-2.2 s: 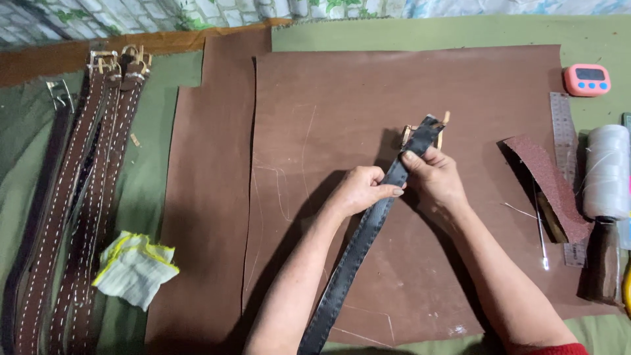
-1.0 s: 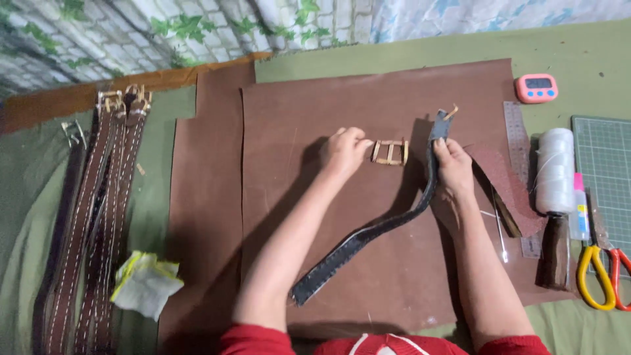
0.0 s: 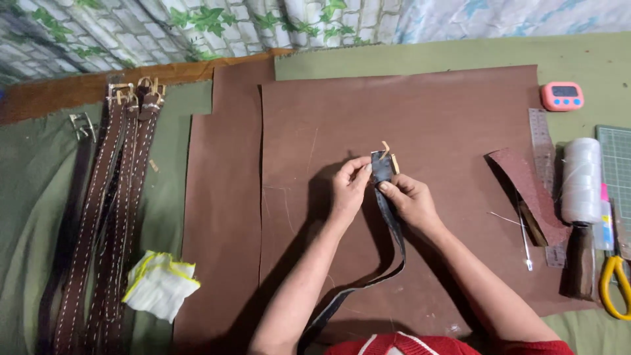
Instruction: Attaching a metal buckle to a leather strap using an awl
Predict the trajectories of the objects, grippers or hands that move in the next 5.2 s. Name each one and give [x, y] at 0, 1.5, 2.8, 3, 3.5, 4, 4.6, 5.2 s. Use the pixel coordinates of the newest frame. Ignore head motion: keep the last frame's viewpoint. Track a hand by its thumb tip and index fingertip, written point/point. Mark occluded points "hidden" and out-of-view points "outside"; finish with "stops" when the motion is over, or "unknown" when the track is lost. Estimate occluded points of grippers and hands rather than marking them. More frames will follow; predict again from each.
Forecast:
black leather strap: [400, 258] [379, 241] [357, 229] [354, 227] [347, 243] [340, 259] [345, 249] [397, 209]
tan rectangular buckle: [392, 165] [376, 151] [381, 165] [391, 166] [355, 183] [317, 201] stops
small thin tan strip: [385, 150] hidden [394, 146] [409, 139] [372, 128] hidden hidden hidden
left hand: [371, 166]/[370, 159] [367, 157]/[367, 149] [357, 148]/[353, 142] [355, 147]/[351, 141] [354, 151]/[350, 146] [363, 156]/[357, 150] [381, 164]/[376, 157] [385, 208]/[387, 199]
right hand: [381, 183]/[386, 190] [373, 158]/[378, 158] [395, 164]/[402, 160] [400, 158]/[402, 157] [371, 146]/[375, 142] [386, 149]/[384, 140] [386, 158]/[389, 149] [473, 120]/[485, 119]

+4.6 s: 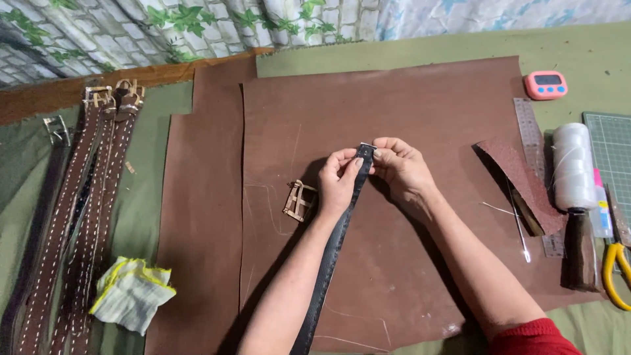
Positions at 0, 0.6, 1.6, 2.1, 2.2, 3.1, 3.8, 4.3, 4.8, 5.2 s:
black leather strap: [332, 251] [387, 210] [374, 235] [370, 234] [369, 235] [355, 222] [348, 215] [353, 192] [357, 196] [350, 209]
tan rectangular buckle: [300, 201] [300, 201] [300, 201] [300, 201] [300, 201] [300, 201] [300, 201] [300, 201] [300, 201] [285, 200]
sandpaper strip: [520, 185] [520, 185] [520, 185] [543, 154] [550, 137] [471, 123] stops
wooden-handled awl: hidden hidden hidden [528, 210] [528, 210] [540, 173] [412, 204] [412, 204] [412, 204] [373, 210]
left hand: [367, 160]/[361, 153] [372, 206]/[375, 197] [386, 212]/[373, 200] [385, 213]/[372, 199] [384, 212]/[372, 199] [370, 182]/[357, 184] [344, 175]/[335, 161] [346, 184]/[337, 168] [346, 181]/[338, 167] [342, 186]/[333, 167]
right hand: [371, 152]/[374, 144] [459, 114]/[471, 113] [533, 202]/[536, 196] [536, 187]/[552, 193] [557, 177]/[556, 169] [520, 178]/[531, 155] [422, 162]/[424, 153] [630, 107]/[626, 100] [387, 215]/[394, 187] [368, 235]/[365, 188]

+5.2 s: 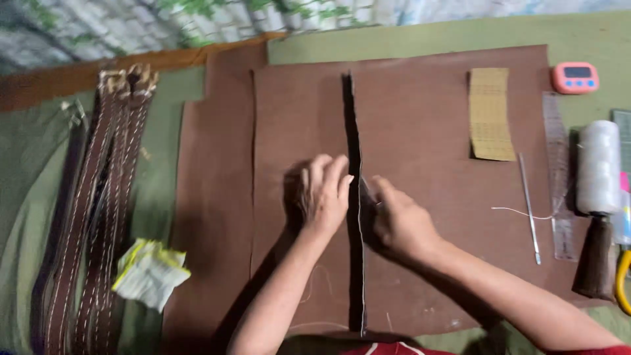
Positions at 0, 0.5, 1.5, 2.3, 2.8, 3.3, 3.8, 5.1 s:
black leather strap: [356, 202] [337, 208] [349, 200] [365, 131] [357, 139] [356, 146] [379, 141] [380, 141]
tan rectangular buckle: [293, 189] [275, 187] [246, 178] stops
wooden-handled awl: [379, 204] [388, 223] [421, 195] [413, 207] [403, 209] [399, 222] [371, 214] [368, 221]
left hand: [349, 177]/[341, 158] [273, 172]/[272, 165] [358, 284]/[345, 266] [380, 215]/[375, 204] [378, 202]/[375, 194] [383, 228]/[379, 215] [357, 210]/[348, 183] [361, 210]/[359, 192]
right hand: [374, 226]/[373, 179] [384, 224]/[373, 196] [383, 192]/[385, 197] [384, 216]/[382, 213] [381, 211]/[380, 203] [384, 208]/[385, 202] [384, 220]/[376, 202] [378, 228]/[367, 204]

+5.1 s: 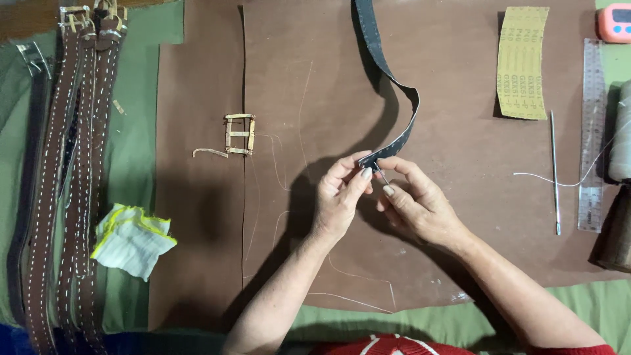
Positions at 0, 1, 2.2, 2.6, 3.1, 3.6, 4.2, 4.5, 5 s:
black leather strap: [399, 86] [402, 91] [428, 54] [417, 67] [418, 66] [422, 63] [421, 64] stops
wooden-handled awl: [385, 180] [386, 182] [413, 168] [421, 166] [431, 170] [396, 123] [409, 155] [409, 155] [396, 137]
left hand: [370, 171]/[369, 150] [372, 172]/[371, 153] [385, 111]/[390, 103] [383, 113]/[388, 105] [390, 126]/[392, 115] [368, 112]/[372, 104] [368, 109]/[376, 99] [369, 109]/[377, 100] [370, 109]/[375, 116]
right hand: [390, 191]/[378, 163] [387, 190]/[377, 167] [399, 128]/[400, 97] [405, 129]/[398, 98] [425, 109]/[412, 91] [399, 129]/[391, 96] [398, 130]/[392, 96] [398, 131]/[391, 96] [388, 138]/[382, 107]

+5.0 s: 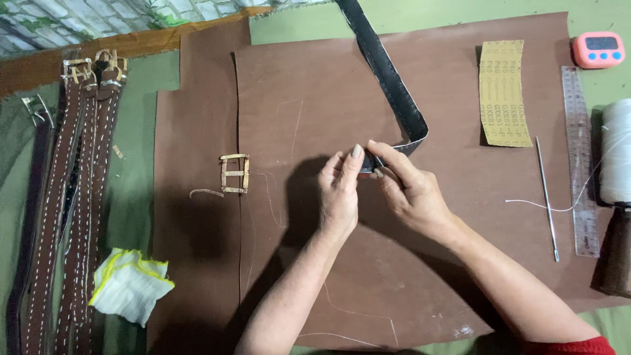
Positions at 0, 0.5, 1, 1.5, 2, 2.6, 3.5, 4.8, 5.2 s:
black leather strap: [404, 106] [393, 106] [392, 110] [394, 113] [378, 111] [379, 113] [329, 255] stops
wooden-handled awl: [386, 173] [379, 170] [381, 170] [384, 169] [392, 190] [378, 172] [435, 152] [379, 197] [383, 178]
left hand: [359, 148]/[365, 154] [353, 143]/[361, 144] [359, 147]/[365, 150] [364, 145]/[371, 149] [356, 146]/[362, 155] [355, 149]/[360, 161] outside/[526, 333] unknown
right hand: [380, 174]/[371, 145] [383, 173]/[373, 144] [383, 175]/[373, 148] [388, 174]/[378, 149] [383, 175]/[374, 140] [380, 176]/[369, 147] [394, 116]/[382, 126] [359, 188]/[338, 183] outside

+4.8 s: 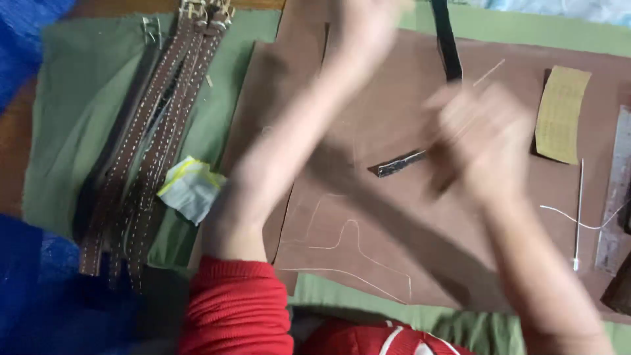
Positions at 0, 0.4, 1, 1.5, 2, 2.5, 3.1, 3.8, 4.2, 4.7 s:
black leather strap: [452, 69] [452, 69] [452, 69] [486, 75] [505, 37] [499, 24] [499, 28] [513, 7] [505, 17] [495, 22]
wooden-handled awl: [463, 123] [460, 122] [456, 121] [454, 121] [444, 113] [436, 116] [439, 118] [448, 147] [436, 123] [450, 153]
right hand: [452, 110]/[429, 110] [300, 311]/[264, 279] [265, 346]/[239, 354] [450, 118]/[438, 105] [442, 114]/[440, 95] [434, 119]/[434, 99] [435, 119]/[443, 95] [436, 118]/[442, 93] [433, 124]/[435, 100] [449, 111]/[444, 93]

